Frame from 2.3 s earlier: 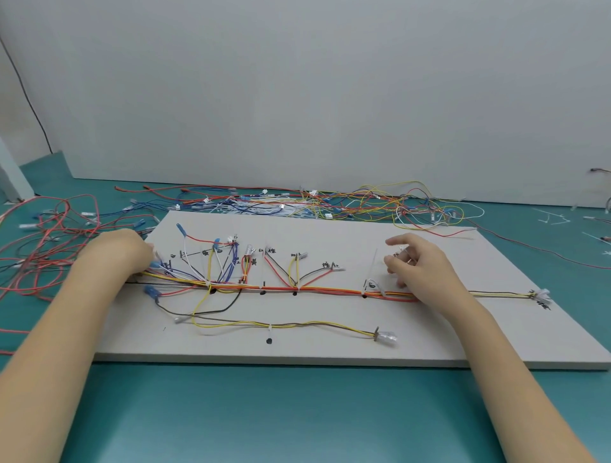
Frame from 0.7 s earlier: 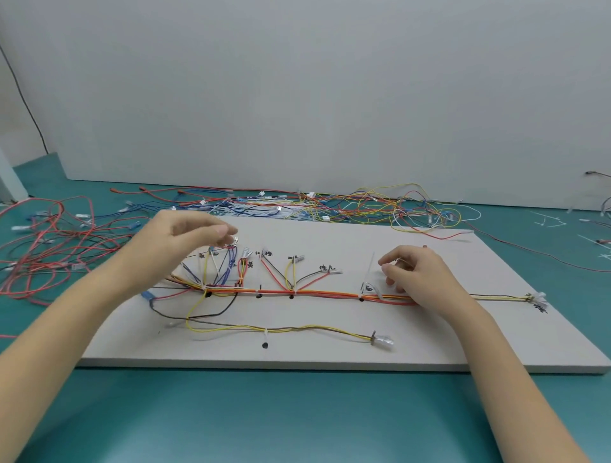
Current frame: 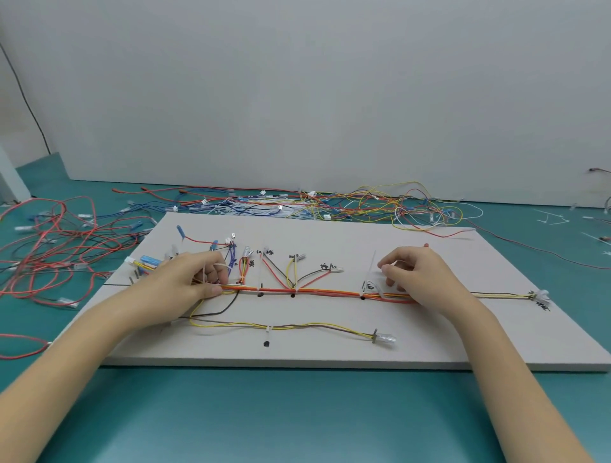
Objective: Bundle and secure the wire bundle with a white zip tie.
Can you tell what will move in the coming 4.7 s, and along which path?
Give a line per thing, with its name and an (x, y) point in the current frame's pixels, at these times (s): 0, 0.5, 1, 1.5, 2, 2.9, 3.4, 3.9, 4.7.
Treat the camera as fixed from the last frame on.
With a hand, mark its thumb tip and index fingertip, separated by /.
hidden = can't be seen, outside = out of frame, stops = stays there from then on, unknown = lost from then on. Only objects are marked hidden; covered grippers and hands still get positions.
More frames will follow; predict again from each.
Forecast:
multicolored wire harness with white zip ties: (292, 290) (292, 290) (292, 290) (293, 291) (293, 290) (294, 290) (303, 291) (306, 283) (310, 267)
left hand: (221, 288)/(226, 286) (215, 279)/(209, 287) (233, 293)/(232, 282) (234, 257)/(242, 258) (246, 244)/(259, 239) (247, 260)/(277, 244) (294, 283)/(294, 283) (266, 284)/(289, 279) (295, 257)/(304, 257)
right hand: (386, 266)/(379, 270) (386, 265)/(378, 269) (384, 263)/(377, 263) (382, 267)/(375, 268) (372, 266)/(370, 276) (361, 300)/(348, 289) (362, 293)/(353, 294) (364, 276)/(355, 281) (394, 298)/(386, 265)

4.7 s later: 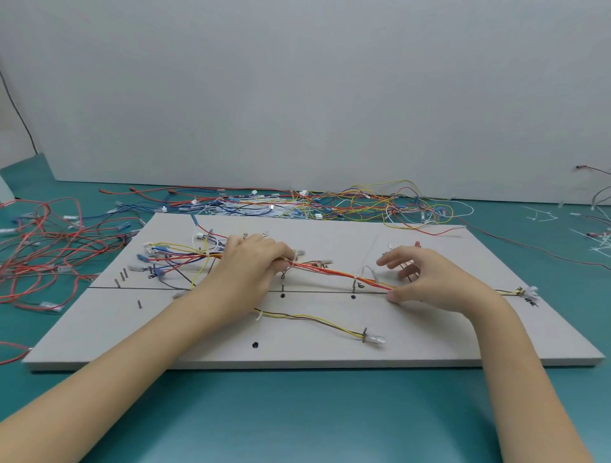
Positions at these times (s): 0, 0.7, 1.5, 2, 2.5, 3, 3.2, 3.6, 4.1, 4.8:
multicolored wire harness with white zip ties: (300, 266) (298, 284) (299, 280) (297, 261) (304, 243) (274, 146) (310, 96) (348, 196) (336, 248) (333, 231)
left hand: (284, 257)/(294, 256) (282, 292)/(294, 262) (282, 277)/(289, 251) (269, 260)/(262, 267) (260, 251)/(265, 245) (205, 140)/(208, 133) (243, 99)/(247, 81) (289, 130)/(303, 147) (278, 179)/(315, 162) (307, 166)/(302, 133)
right hand: (385, 296)/(376, 264) (418, 297)/(398, 263) (416, 289)/(410, 289) (421, 255)/(414, 255) (448, 222)/(435, 216) (397, 201)/(389, 195) (349, 222)/(335, 195) (384, 201)/(285, 181) (293, 247)/(288, 230) (305, 253)/(296, 238)

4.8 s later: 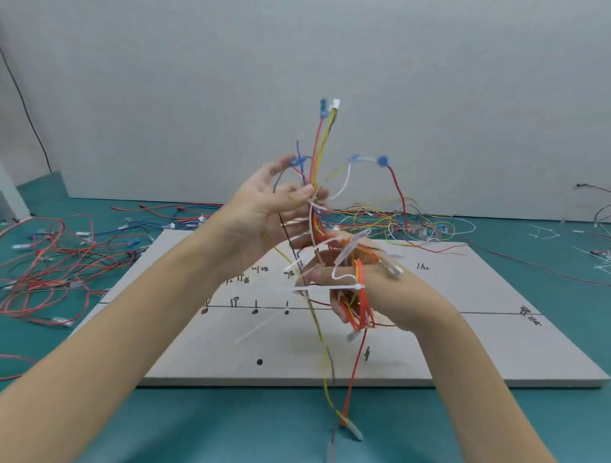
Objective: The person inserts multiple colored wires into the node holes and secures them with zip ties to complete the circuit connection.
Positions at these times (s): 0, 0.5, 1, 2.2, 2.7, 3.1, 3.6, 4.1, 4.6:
multicolored wire harness with white zip ties: (336, 250) (297, 268) (299, 270) (342, 250) (423, 195) (527, 238) (516, 236) (546, 253) (546, 253)
left hand: (312, 189)/(307, 157) (275, 173)/(267, 150) (277, 177)/(248, 149) (323, 218)/(298, 178) (277, 246)/(276, 228) (283, 269)/(289, 260) (248, 277)/(261, 277) (247, 291)/(260, 292) (252, 293)/(252, 289)
right hand: (309, 271)/(300, 257) (354, 234)/(325, 222) (322, 277)/(301, 263) (320, 266)/(322, 271) (443, 204)/(433, 198) (480, 252)/(509, 231) (518, 261)/(529, 266) (470, 260)/(475, 251) (401, 246)/(395, 248)

